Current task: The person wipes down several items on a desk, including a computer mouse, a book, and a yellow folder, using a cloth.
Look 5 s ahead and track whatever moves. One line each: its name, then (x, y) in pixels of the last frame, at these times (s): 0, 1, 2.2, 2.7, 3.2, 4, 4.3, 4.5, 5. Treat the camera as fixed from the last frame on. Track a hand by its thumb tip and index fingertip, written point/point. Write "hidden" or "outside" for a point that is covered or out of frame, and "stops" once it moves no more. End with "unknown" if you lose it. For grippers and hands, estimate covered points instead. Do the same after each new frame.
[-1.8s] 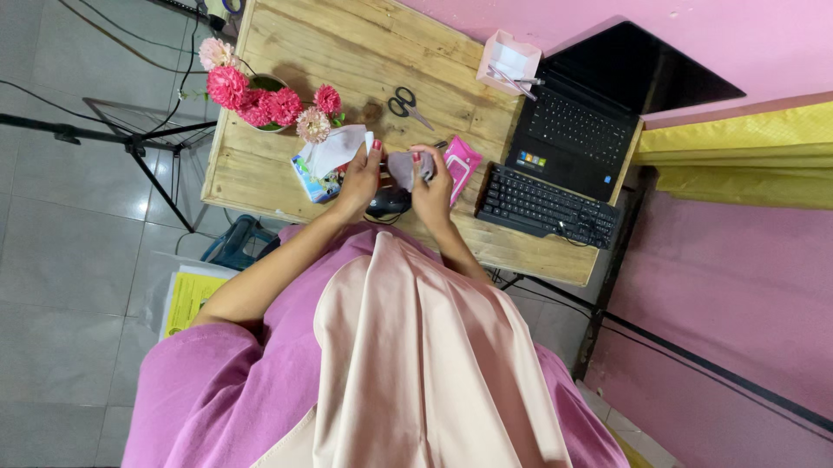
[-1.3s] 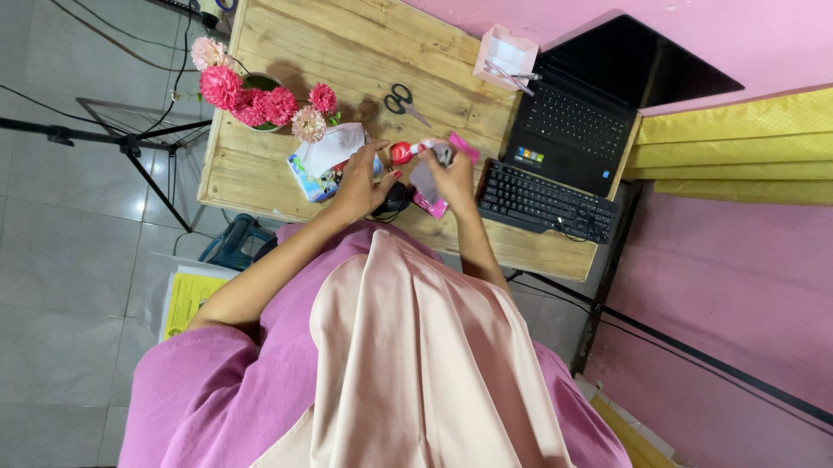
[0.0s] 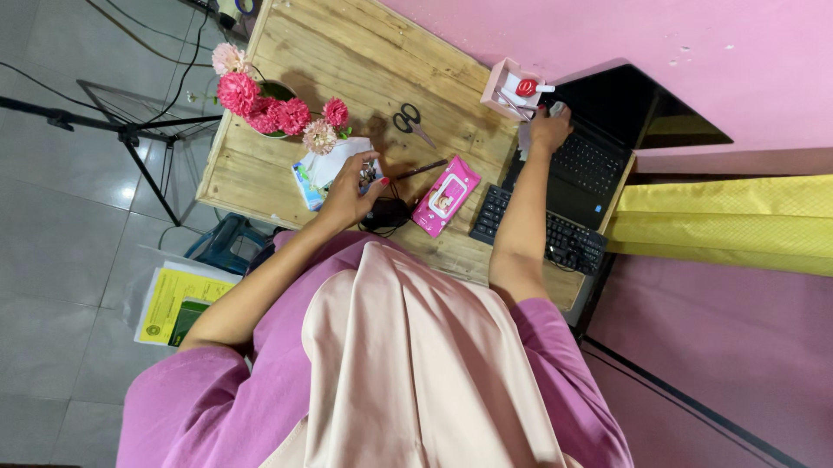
grey cleaning cloth: (531, 131) (532, 132) (531, 140) (443, 167) (423, 182) (405, 181) (433, 167) (473, 163) (410, 181)
dark pen: (420, 169) (420, 169) (420, 169) (420, 169) (420, 158) (424, 167) (427, 192) (434, 191) (427, 167)
left hand: (383, 182)/(374, 154) (384, 185)/(378, 156) (381, 186)/(376, 158) (388, 189)/(383, 162) (391, 186)/(387, 166) (402, 197)/(394, 205) (409, 200)/(403, 221) (409, 210)/(400, 229) (402, 202)/(400, 218)
right hand: (546, 103)/(566, 99) (539, 96)/(547, 100) (540, 105)/(546, 103) (436, 168)/(435, 152) (417, 163)/(419, 161) (420, 171)/(403, 178) (459, 153)/(441, 155) (503, 146)/(486, 144) (423, 174)/(404, 184)

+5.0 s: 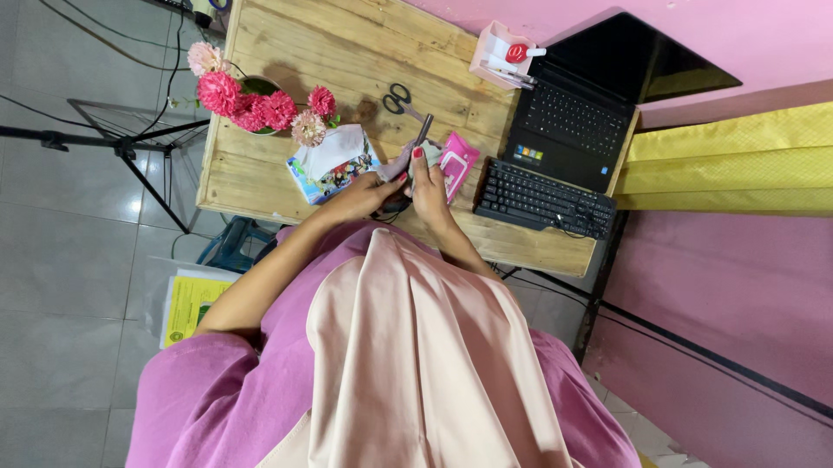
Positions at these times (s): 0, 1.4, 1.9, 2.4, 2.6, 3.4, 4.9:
grey cleaning cloth: (406, 160) (515, 120) (508, 100) (426, 110) (415, 123) (435, 160) (451, 140)
dark pen: (419, 140) (496, 95) (505, 73) stops
black-handled scissors: (404, 104) (404, 104) (404, 104) (404, 104) (406, 102) (396, 155) (383, 139)
left hand: (400, 182)/(400, 198) (398, 185)/(388, 140) (393, 184)/(387, 144) (398, 186)/(393, 149) (398, 185)/(392, 149) (389, 161)/(396, 145) (374, 150)/(366, 139)
right hand: (418, 150)/(400, 163) (518, 104)/(519, 105) (526, 67)/(524, 70) (420, 104)/(431, 101) (415, 119)/(427, 98) (423, 158)/(431, 147) (446, 142)/(446, 126)

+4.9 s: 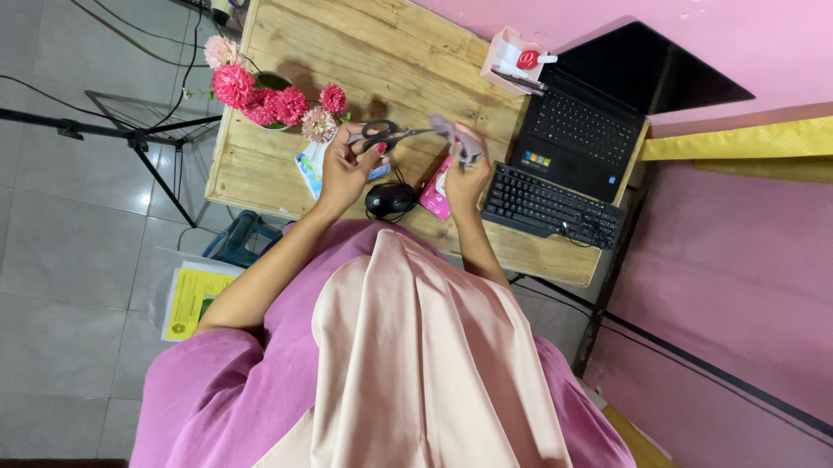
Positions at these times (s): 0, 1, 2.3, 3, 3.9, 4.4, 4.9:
grey cleaning cloth: (458, 139) (460, 153) (390, 180) (408, 176) (393, 197) (425, 186) (511, 115)
black-handled scissors: (389, 135) (406, 145) (403, 139) (395, 135) (385, 168) (407, 164) (484, 86)
left hand: (381, 147)/(373, 136) (391, 151)/(401, 134) (373, 139)/(403, 128) (380, 135)/(400, 120) (374, 135)/(398, 124) (388, 139)/(410, 118) (400, 158)/(409, 146)
right hand: (453, 141)/(453, 125) (443, 152)/(453, 135) (388, 183)/(390, 153) (388, 175)/(399, 153) (389, 198)/(383, 170) (415, 173)/(414, 167) (501, 106)/(507, 102)

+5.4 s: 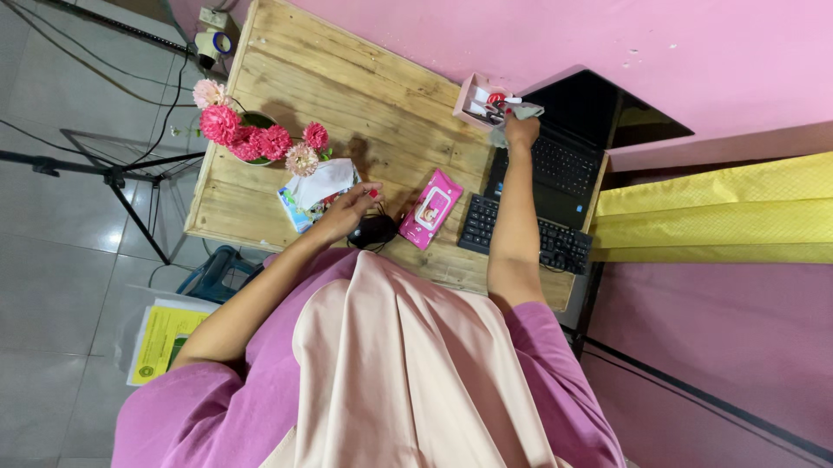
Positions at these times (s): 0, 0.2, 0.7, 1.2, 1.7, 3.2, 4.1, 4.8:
grey cleaning cloth: (514, 124) (516, 120) (478, 183) (425, 220) (421, 213) (443, 216) (441, 273) (442, 282)
pink wet wipes pack: (429, 208) (429, 208) (429, 208) (429, 208) (429, 208) (429, 208) (431, 246) (425, 249)
left hand: (375, 199)/(380, 188) (369, 197)/(377, 186) (352, 208)/(354, 194) (329, 220)/(330, 206) (384, 274)/(387, 284) (503, 369)/(520, 355) (417, 224)/(448, 235) (408, 219)/(442, 234)
right hand: (507, 107)/(515, 108) (515, 104)/(522, 106) (464, 181)/(469, 181) (406, 224)/(450, 208) (406, 221)/(446, 197) (414, 223)/(440, 196) (431, 284)/(440, 262) (429, 282)/(434, 267)

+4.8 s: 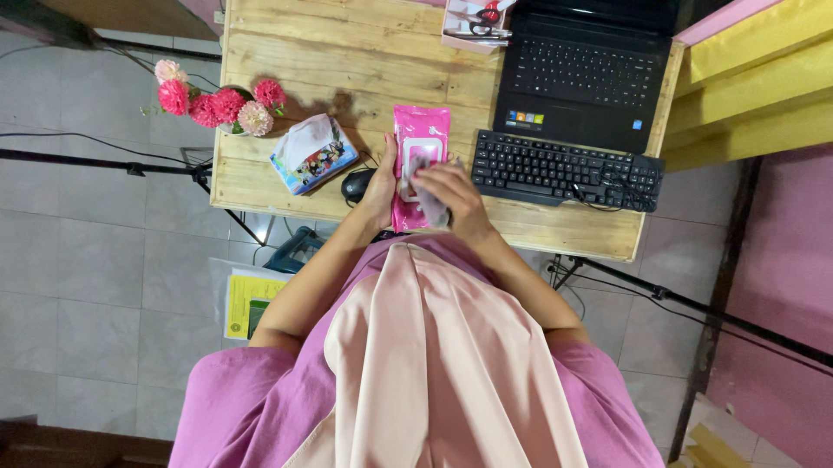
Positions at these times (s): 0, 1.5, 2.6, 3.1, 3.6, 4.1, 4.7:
grey cleaning cloth: (431, 192) (457, 191) (403, 205) (410, 185) (413, 166) (420, 172) (464, 165)
pink wet wipes pack: (420, 166) (391, 152) (397, 152) (394, 155) (401, 162) (404, 162) (420, 146)
left hand: (387, 136)/(438, 148) (381, 122)/(405, 130) (363, 108)/(415, 110) (364, 103)/(417, 109) (376, 109)/(419, 118) (372, 114)/(410, 124) (380, 131)/(391, 135)
right hand: (421, 197)/(414, 176) (449, 182)/(441, 167) (399, 236)/(371, 207) (403, 215)/(384, 181) (401, 192)/(393, 146) (415, 180)/(402, 155) (450, 159)/(451, 149)

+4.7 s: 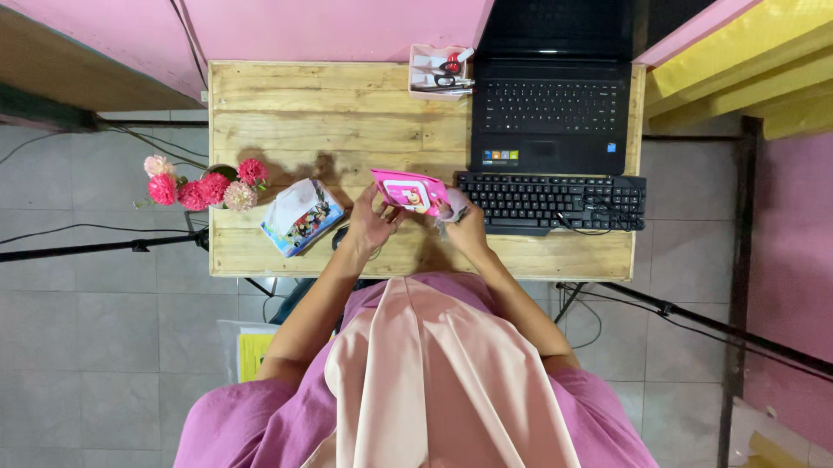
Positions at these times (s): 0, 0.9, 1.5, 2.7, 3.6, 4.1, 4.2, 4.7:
grey cleaning cloth: (453, 208) (499, 110) (501, 39) (435, 226) (423, 255) (418, 272) stops
pink wet wipes pack: (410, 192) (462, 90) (465, 37) (475, 91) stops
black computer mouse: (342, 238) (342, 238) (342, 238) (384, 243) (405, 262) (409, 244) (407, 245) (402, 242)
left hand: (371, 184)/(382, 186) (401, 83)/(405, 89) (412, 71)/(420, 71) (400, 260)/(363, 220) (419, 270)/(398, 236) (385, 228)/(425, 236) (389, 227)/(424, 234) (385, 222)/(418, 227)
right hand: (439, 205)/(438, 194) (486, 106)/(488, 98) (484, 37)/(491, 32) (443, 238)/(427, 218) (426, 260)/(409, 240) (417, 283)/(399, 263) stops

